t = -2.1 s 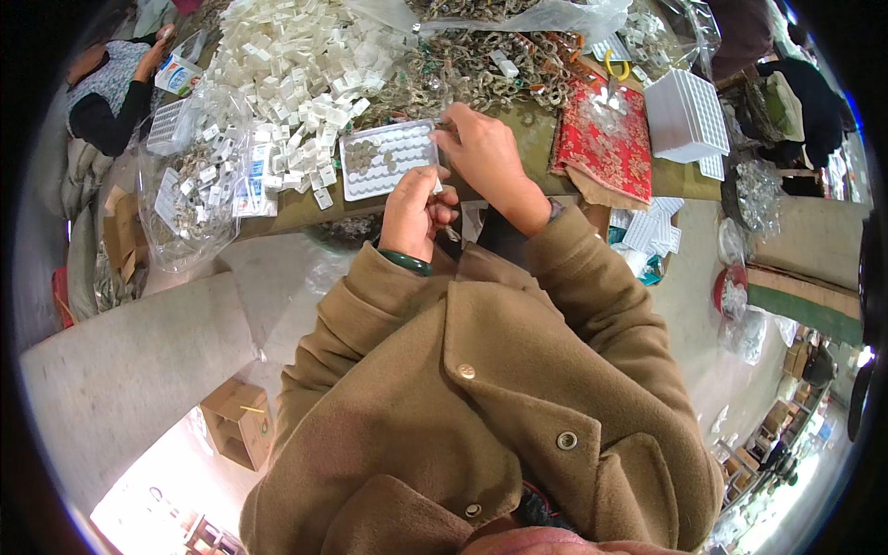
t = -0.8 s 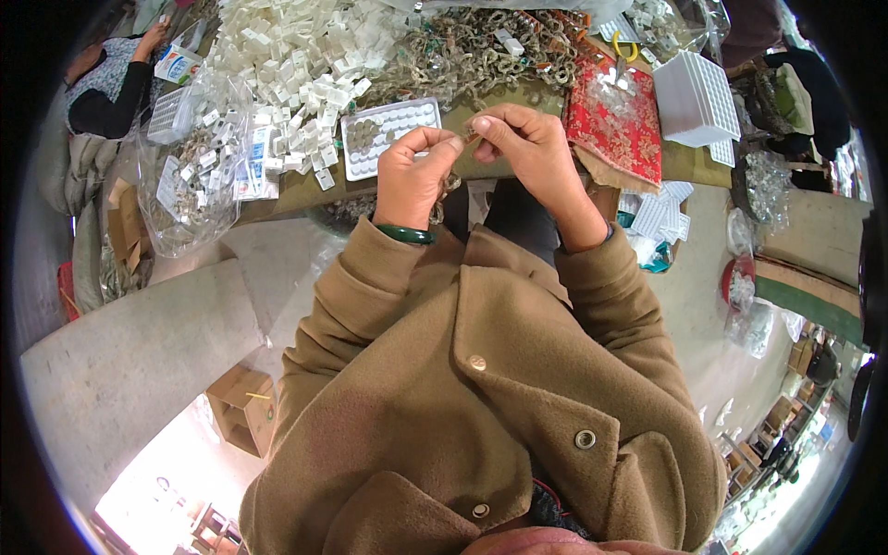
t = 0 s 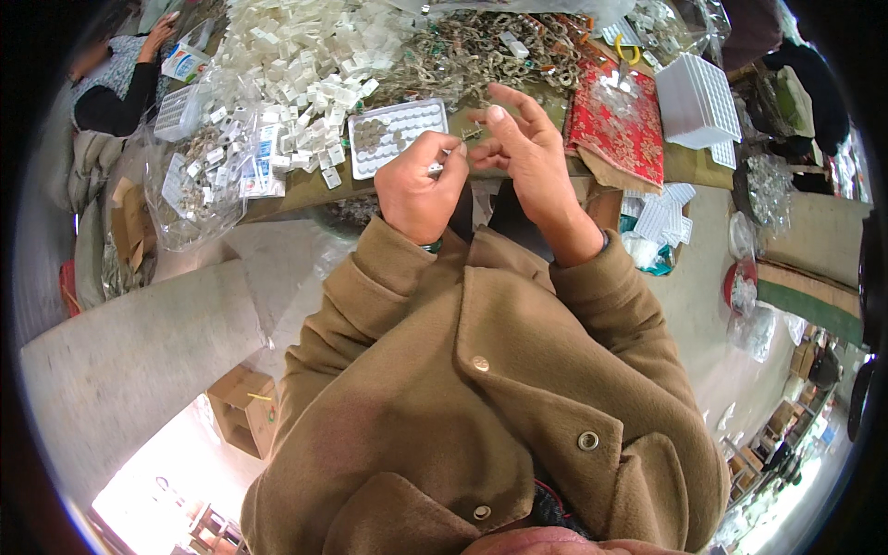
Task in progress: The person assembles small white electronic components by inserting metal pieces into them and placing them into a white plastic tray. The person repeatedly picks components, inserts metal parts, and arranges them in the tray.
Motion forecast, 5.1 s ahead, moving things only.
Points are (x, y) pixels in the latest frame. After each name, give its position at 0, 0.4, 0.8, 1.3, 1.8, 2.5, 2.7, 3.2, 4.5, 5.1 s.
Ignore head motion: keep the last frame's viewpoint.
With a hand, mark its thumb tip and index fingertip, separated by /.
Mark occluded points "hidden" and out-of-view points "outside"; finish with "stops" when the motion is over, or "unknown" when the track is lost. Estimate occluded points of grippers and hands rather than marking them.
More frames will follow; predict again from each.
coiled LED wire string with green circuit board: (470, 137) (467, 165) (457, 180) (455, 181) (467, 184) (470, 192) (469, 190) (455, 202) (447, 197) (455, 173)
small white hinged battery case: hidden hidden hidden hidden (391, 149) (434, 151) (428, 150) (426, 136) (443, 132) (429, 148)
left hand: (459, 149)/(457, 144) (459, 153)/(457, 153) (445, 172)/(441, 174) (316, 145)/(312, 128) (400, 162)/(393, 145) (428, 170)/(426, 151) (432, 167)/(424, 150) (424, 159)/(423, 139) (433, 157)/(432, 132) (422, 152)/(421, 145)
right hand: (491, 115)/(487, 100) (471, 139)/(471, 132) (461, 147)/(461, 142) (460, 143)/(464, 142) (458, 145)/(461, 143) (456, 154)/(455, 154) (452, 160)/(451, 158) (451, 155)/(448, 155) (448, 154)/(450, 154) (456, 159)/(454, 144)

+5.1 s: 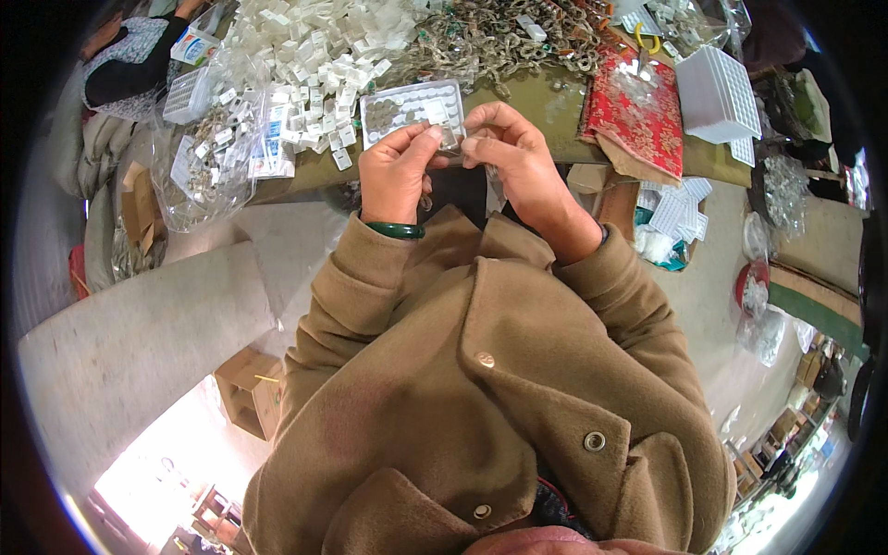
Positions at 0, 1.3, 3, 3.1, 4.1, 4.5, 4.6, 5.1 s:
coiled LED wire string with green circuit board: (469, 155) (410, 199) (401, 219) (399, 219) (400, 206) (419, 187) (419, 187) (425, 193)
small white hinged battery case: (443, 129) (371, 158) (391, 156) (391, 159) (375, 144) (399, 142) (401, 141) (406, 140)
left hand: (436, 132)/(434, 127) (376, 173)/(382, 167) (390, 171)/(398, 157) (390, 173)/(397, 159) (375, 158)/(385, 150) (397, 156)/(407, 148) (401, 157)/(410, 149) (409, 157)/(409, 138)
right hand: (470, 141)/(469, 126) (432, 115)/(428, 108) (400, 163)/(396, 157) (399, 165)/(396, 160) (417, 119)/(409, 114) (411, 137)/(400, 129) (413, 138)/(401, 132) (420, 140)/(421, 127)

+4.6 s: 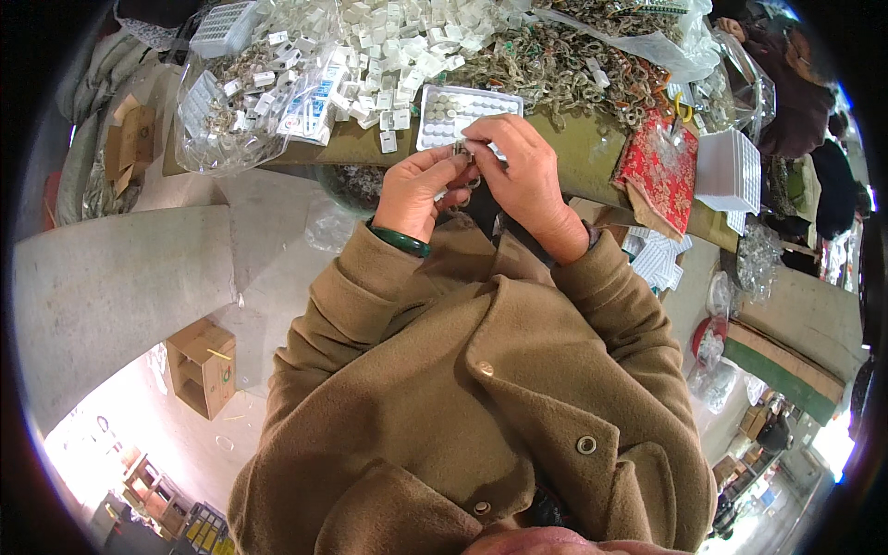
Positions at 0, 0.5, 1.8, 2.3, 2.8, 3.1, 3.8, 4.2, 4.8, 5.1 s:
coiled LED wire string with green circuit board: (465, 191) (467, 199) (497, 224) (503, 246) (537, 224) (526, 230) (585, 211) (595, 224) (578, 220) (558, 223)
small white hinged battery case: (459, 142) (465, 142) (492, 157) (520, 176) (557, 179) (554, 184) (612, 163) (622, 170) (606, 175) (591, 183)
small clear plastic pull tab: hidden hidden hidden hidden hidden hidden (655, 158) (634, 175) (617, 175) (599, 186)
left hand: (457, 156)/(464, 151) (464, 159)/(463, 140) (471, 148)/(489, 156) (497, 159)/(513, 178) (555, 176)/(567, 186) (552, 179)/(566, 192) (604, 154)/(613, 167) (615, 159)/(624, 171) (602, 165)/(605, 177) (583, 169)/(587, 183)
right hand: (479, 142)/(472, 133) (481, 146)/(488, 134) (504, 175)/(485, 141) (526, 187)/(527, 160) (654, 176)/(657, 169) (644, 161)/(645, 155) (662, 166)/(657, 155) (639, 177)/(642, 176) (622, 182)/(625, 176) (607, 190)/(608, 183)

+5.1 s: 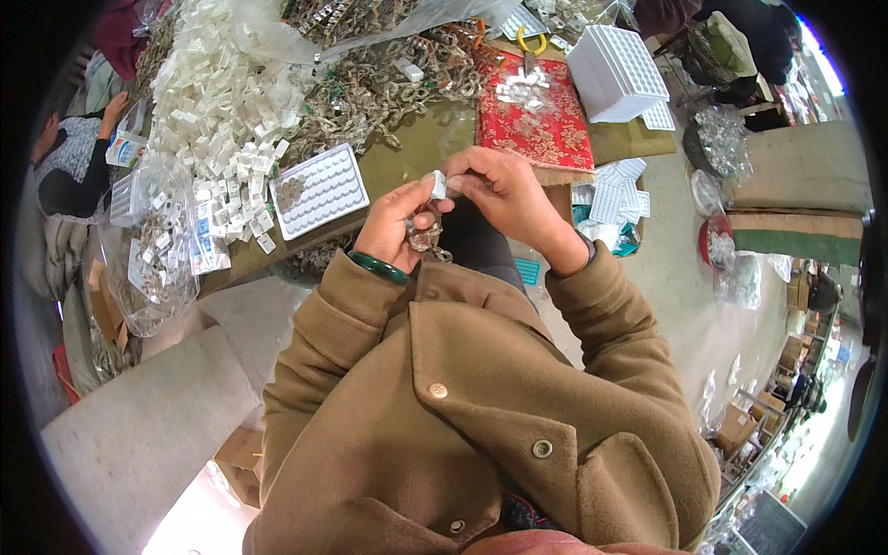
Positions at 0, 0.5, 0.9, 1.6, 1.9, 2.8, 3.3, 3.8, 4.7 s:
coiled LED wire string with green circuit board: (426, 240) (424, 257) (306, 249) hidden hidden hidden hidden hidden hidden
small white hinged battery case: (438, 185) (436, 205) hidden hidden hidden hidden hidden hidden hidden
coiled LED wire string with green circuit board: hidden hidden hidden (318, 109) (329, 82) (340, 202) (369, 198) (393, 214) (380, 246)
left hand: (424, 176)/(439, 186) (435, 201)/(441, 208) (262, 182)/(277, 176) (194, 211)/(194, 190) (278, 192)/(289, 176) (331, 210)/(336, 205) (361, 211)/(364, 204) (385, 226)/(386, 222) (261, 244)/(257, 247)
right hand: (458, 182)/(455, 175) (455, 205)/(449, 198) (420, 111)/(415, 109) (315, 107)/(313, 96) (326, 82)/(320, 70) (347, 197)/(333, 187) (371, 201)/(376, 190) (395, 219)/(397, 212) (362, 224)/(367, 218)

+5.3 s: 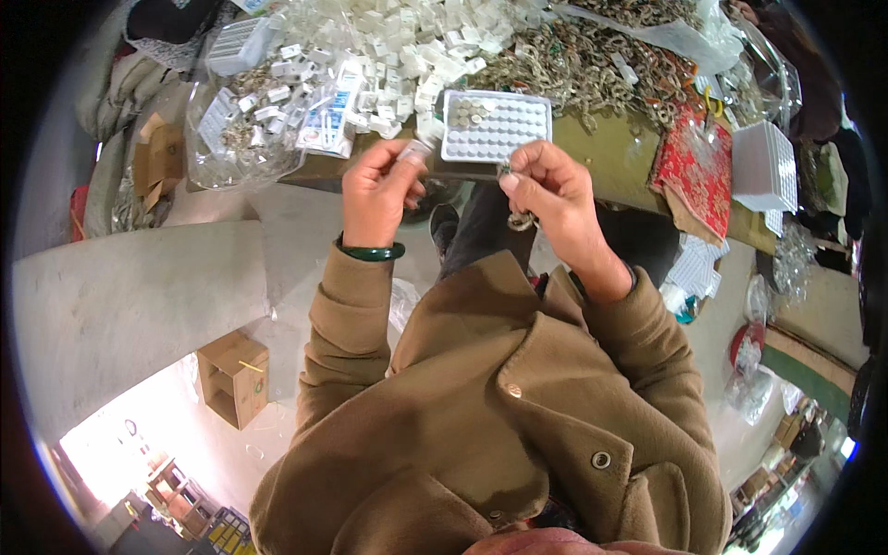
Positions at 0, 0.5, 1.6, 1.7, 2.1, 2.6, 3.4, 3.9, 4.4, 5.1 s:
coiled LED wire string with green circuit board: (518, 208) (522, 228) (543, 218) (545, 219) (556, 219) (534, 186) (484, 200) (479, 200) (467, 189) hidden
small white hinged battery case: (415, 153) (489, 175) (537, 158) (538, 160) (516, 162) (498, 162) (446, 163) (450, 163) (445, 142) (435, 141)
left hand: (416, 156)/(420, 156) (475, 179)/(491, 171) (525, 177)/(529, 146) (525, 177)/(530, 151) (513, 169)/(515, 165) (491, 167)/(504, 154) (449, 178)/(458, 170) (457, 180)/(464, 168) (438, 164)/(447, 151) (426, 162)/(434, 150)
right hand: (504, 180)/(512, 176) (517, 188)/(519, 184) (541, 174)/(543, 176) (542, 175)/(544, 177) (542, 192)/(541, 174) (536, 177)/(546, 169) (508, 128)/(501, 121) (485, 124)/(478, 115) (480, 128)/(472, 124) (467, 142)/(464, 132)

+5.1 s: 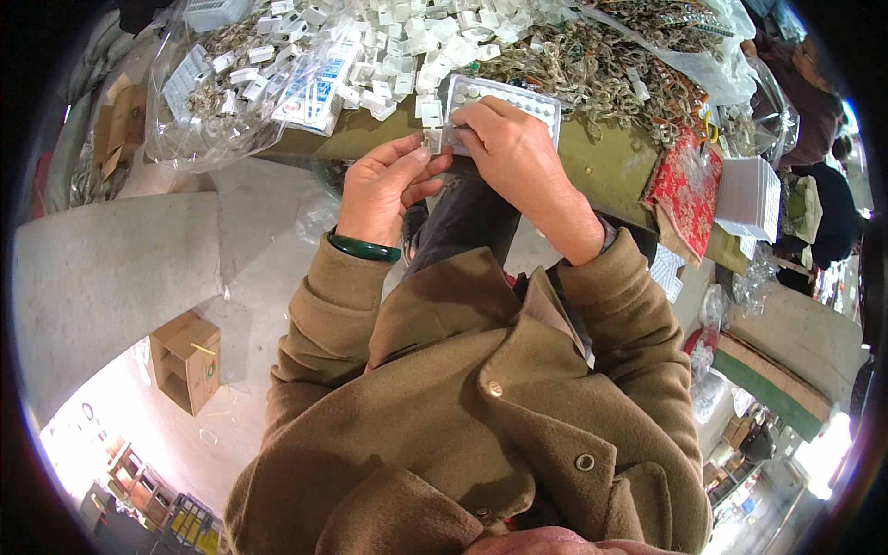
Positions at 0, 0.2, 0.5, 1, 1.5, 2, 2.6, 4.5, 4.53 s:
silver button cell battery: hidden (463, 129) (446, 149) (447, 149) hidden hidden hidden hidden hidden
silver button cell battery: hidden hidden hidden hidden hidden hidden (424, 140) (441, 158) (442, 158)
left hand: (420, 150)/(427, 137) (423, 152)/(431, 138) (434, 159)/(432, 136) (438, 159)/(437, 139) (422, 157)/(428, 143) (423, 135)/(436, 140) (419, 144)/(436, 144) stops
right hand: (468, 133)/(466, 122) (474, 132)/(475, 117) (458, 155)/(463, 143) (465, 145)/(471, 135) (455, 154)/(447, 143) (469, 120)/(468, 113) (440, 142)/(438, 130) (440, 128)/(418, 143) (440, 129)/(419, 144)

